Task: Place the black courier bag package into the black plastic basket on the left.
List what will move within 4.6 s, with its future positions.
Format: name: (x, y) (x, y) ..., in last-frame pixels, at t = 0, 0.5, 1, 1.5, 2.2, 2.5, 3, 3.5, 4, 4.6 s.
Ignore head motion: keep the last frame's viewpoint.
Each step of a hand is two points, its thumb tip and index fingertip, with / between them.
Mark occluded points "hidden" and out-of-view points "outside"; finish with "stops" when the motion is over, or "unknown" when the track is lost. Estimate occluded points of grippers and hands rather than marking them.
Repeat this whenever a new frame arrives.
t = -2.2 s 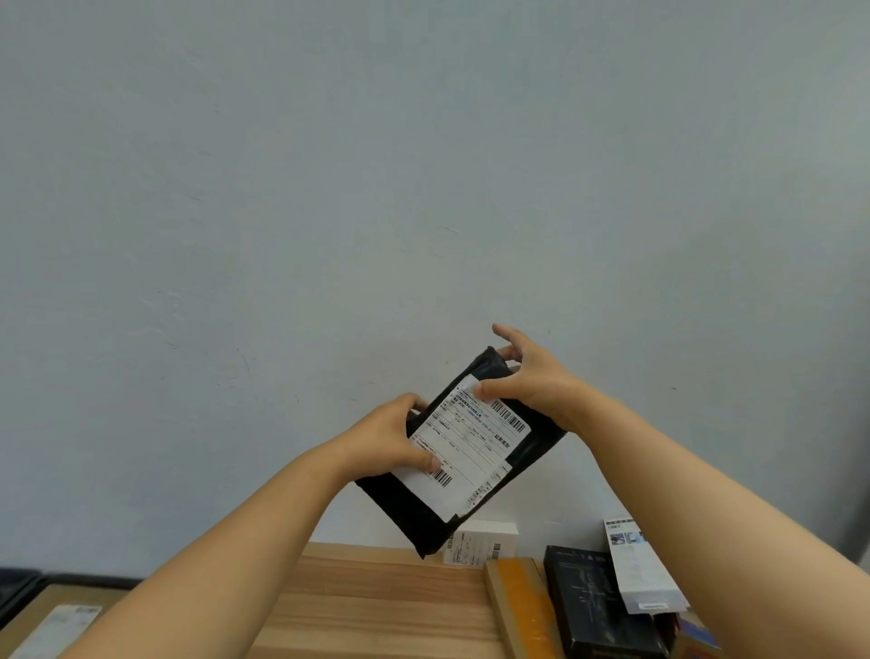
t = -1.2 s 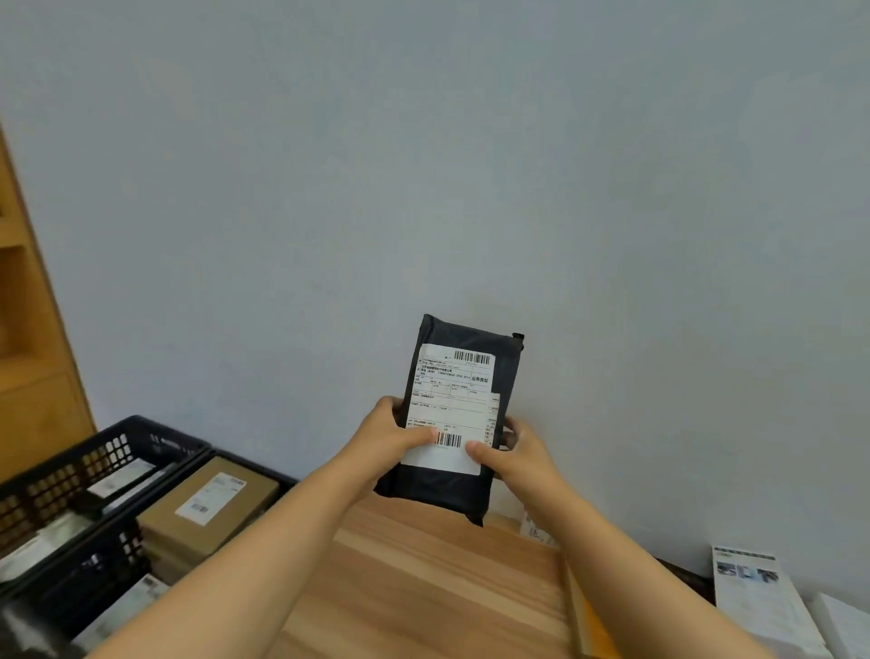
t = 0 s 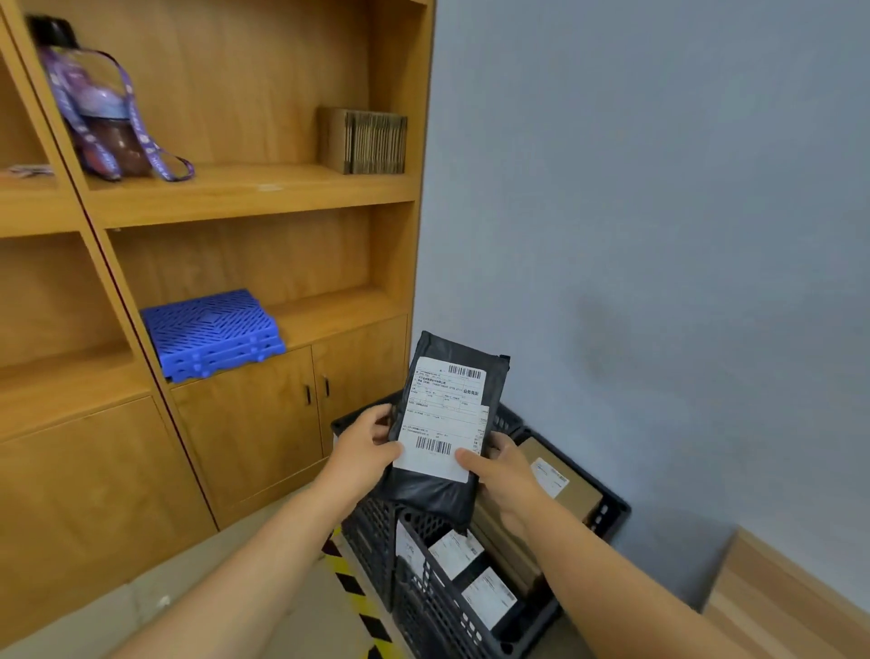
black courier bag with white label: (443, 427) (409, 353) (422, 339) (419, 367) (435, 407) stops
left hand: (401, 443)/(393, 403) (384, 356)/(382, 323) (398, 342)/(406, 310) (399, 360)/(415, 347) (416, 401)/(431, 397) (416, 410)/(431, 400) (414, 411)/(442, 403) (416, 411)/(442, 407) (421, 403)/(446, 395) (462, 361)/(482, 357)
right hand: (455, 453)/(470, 434) (416, 362)/(429, 358) (422, 346)/(436, 344) (410, 378)/(423, 371) (429, 416)/(440, 409) (428, 421)/(439, 411) (445, 437)/(458, 421) (443, 444)/(458, 425) (453, 425)/(468, 417) (480, 376)/(492, 371)

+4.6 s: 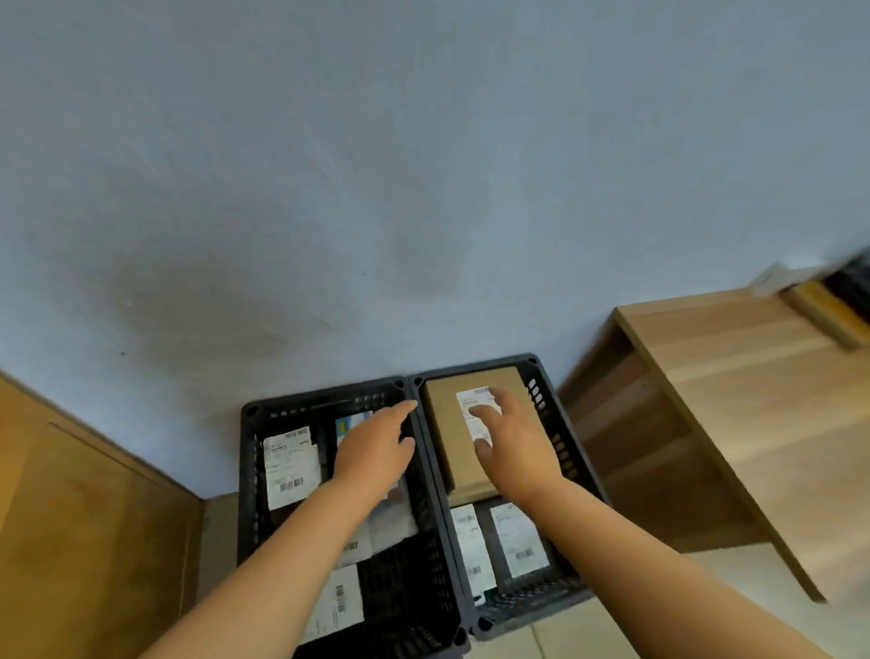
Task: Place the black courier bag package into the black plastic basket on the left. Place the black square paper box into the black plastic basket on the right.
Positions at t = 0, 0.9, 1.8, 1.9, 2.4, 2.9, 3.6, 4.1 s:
black square paper box: (854, 284) (854, 284) (854, 284) (854, 284) (854, 284) (854, 284) (846, 312) (837, 316)
left hand: (408, 431)/(415, 391) outside outside outside outside outside outside outside
right hand: (479, 433)/(468, 402) outside outside outside outside outside outside outside

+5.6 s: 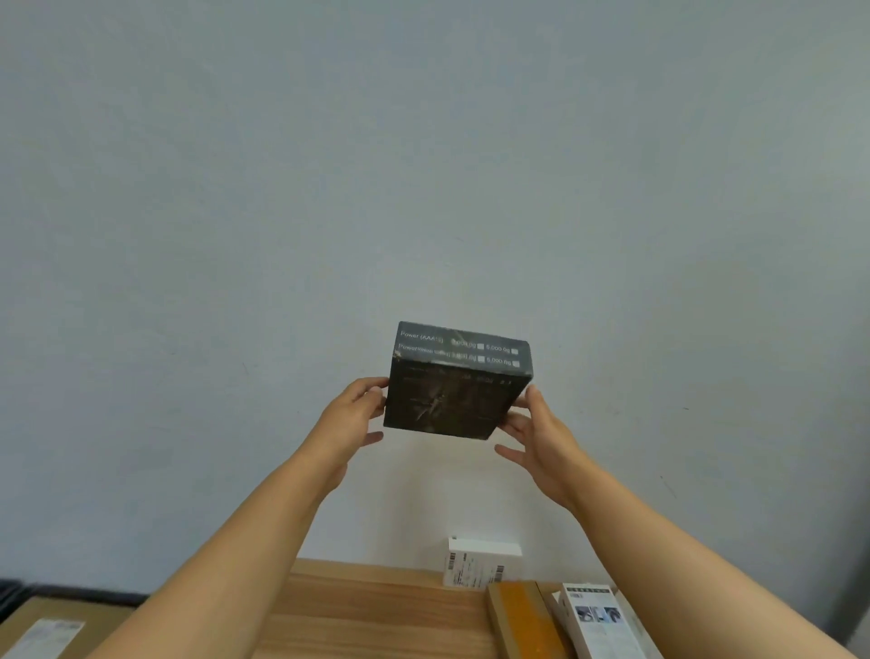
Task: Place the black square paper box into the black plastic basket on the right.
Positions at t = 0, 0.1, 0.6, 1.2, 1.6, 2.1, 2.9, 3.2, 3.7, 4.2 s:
black square paper box: (457, 382) (457, 384) (441, 397) (406, 402) (332, 453) (164, 583) outside outside outside outside
left hand: (374, 385)/(387, 378) (371, 382)/(389, 384) (386, 409)/(385, 384) (342, 429)/(349, 370) (234, 501)/(251, 450) outside/(35, 632) outside outside outside outside
right hand: (526, 385)/(496, 397) (529, 383)/(495, 394) (488, 425)/(490, 389) (442, 448)/(449, 409) (358, 501)/(370, 460) (211, 635)/(227, 572) outside outside outside outside

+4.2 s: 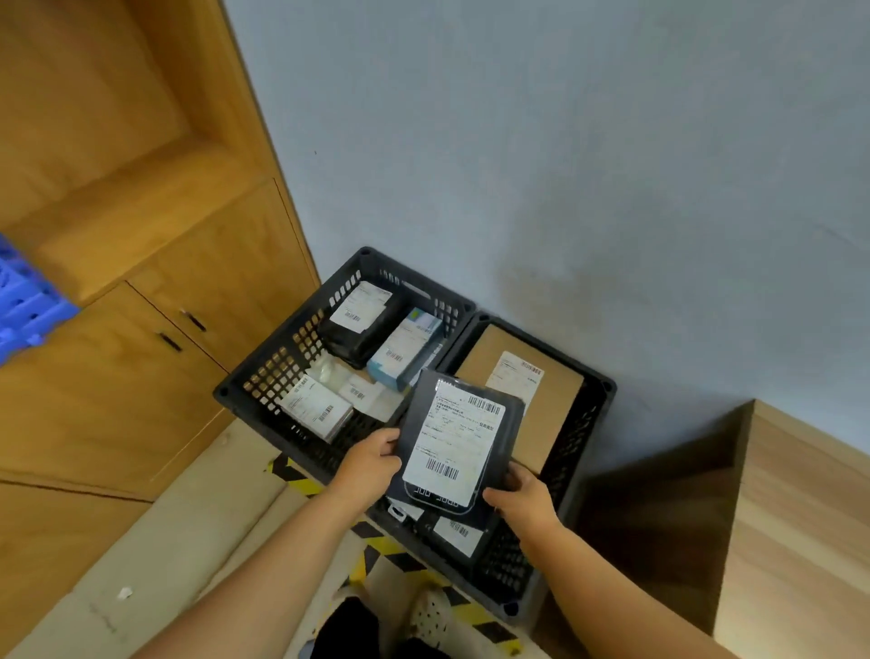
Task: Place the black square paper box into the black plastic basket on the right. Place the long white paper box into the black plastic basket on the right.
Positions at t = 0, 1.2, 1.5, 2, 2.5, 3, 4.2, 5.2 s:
black square paper box: (455, 446) (470, 504) (469, 507) (468, 505) (466, 504) (469, 500) outside hidden
left hand: (392, 462)/(399, 429) (443, 509)/(447, 497) (445, 511)/(441, 491) (444, 504)/(443, 481) (431, 501)/(466, 465) (433, 509)/(468, 472) outside outside
right hand: (486, 498)/(500, 465) (482, 547)/(512, 513) (478, 546)/(499, 505) (479, 546)/(497, 500) (486, 529)/(507, 485) (489, 532)/(507, 491) outside outside

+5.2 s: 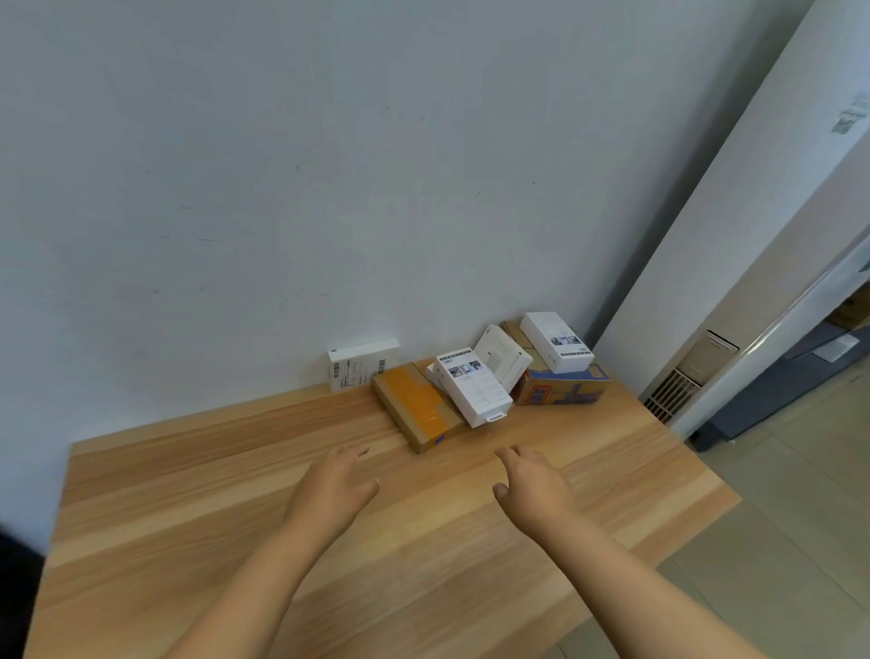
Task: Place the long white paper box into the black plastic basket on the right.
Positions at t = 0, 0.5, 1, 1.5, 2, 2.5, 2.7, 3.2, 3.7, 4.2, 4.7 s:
long white paper box with hang tab: (472, 386) (472, 386) (471, 378) (466, 379) (383, 323) (355, 265) (361, 246) (355, 252) (358, 236) (350, 260) (161, 417)
left hand: (377, 477)/(367, 439) (366, 435)/(353, 408) (377, 428)/(359, 405) (392, 414)/(373, 388) (388, 341)/(357, 332) (351, 288)/(312, 264) (350, 272)/(330, 245) (314, 216)/(329, 235) (355, 265)/(323, 210) (343, 294)/(337, 253) (119, 527)/(113, 456)
right hand: (499, 478)/(497, 451) (496, 408)/(499, 391) (472, 403)/(494, 369) (473, 397)/(492, 369) (408, 358)/(435, 320) (419, 267)/(408, 255) (421, 261)/(409, 260) (428, 228)/(396, 243) (417, 271)/(408, 227) (403, 301)/(395, 259) (254, 457)/(212, 413)

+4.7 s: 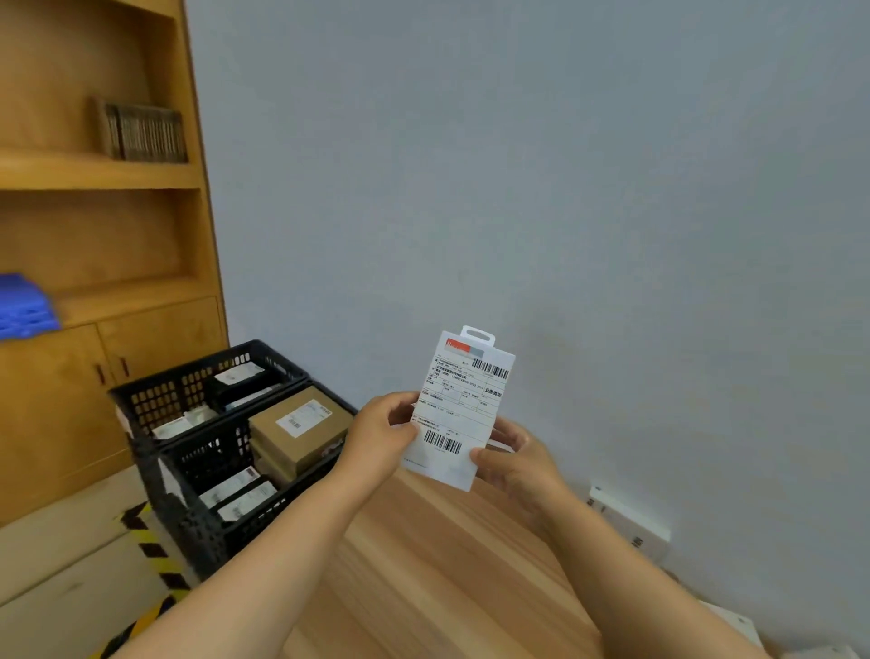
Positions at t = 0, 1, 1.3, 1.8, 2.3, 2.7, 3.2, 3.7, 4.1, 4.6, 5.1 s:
long white paper box with hang tab: (457, 409) (61, 364) (104, 335) (161, 317) (187, 339) (196, 380) (214, 430) (220, 445) (221, 451) (220, 450) (210, 412)
left hand: (410, 427)/(430, 397) (71, 398)/(92, 372) (115, 369)/(126, 350) (192, 356)/(170, 338) (209, 382)/(201, 365) (207, 426)/(216, 399) (218, 469)/(227, 444) (224, 483)/(232, 454) (225, 487)/(233, 460) (214, 484)/(234, 455) (225, 440)/(243, 432)
right hand: (472, 458)/(474, 419) (129, 417)/(140, 396) (145, 388)/(162, 374) (177, 368)/(192, 361) (194, 391)/(213, 387) (209, 456)/(227, 452) (218, 491)/(233, 491) (229, 515)/(241, 494) (231, 515)/(242, 495) (230, 514)/(241, 497) (234, 468)/(250, 459)

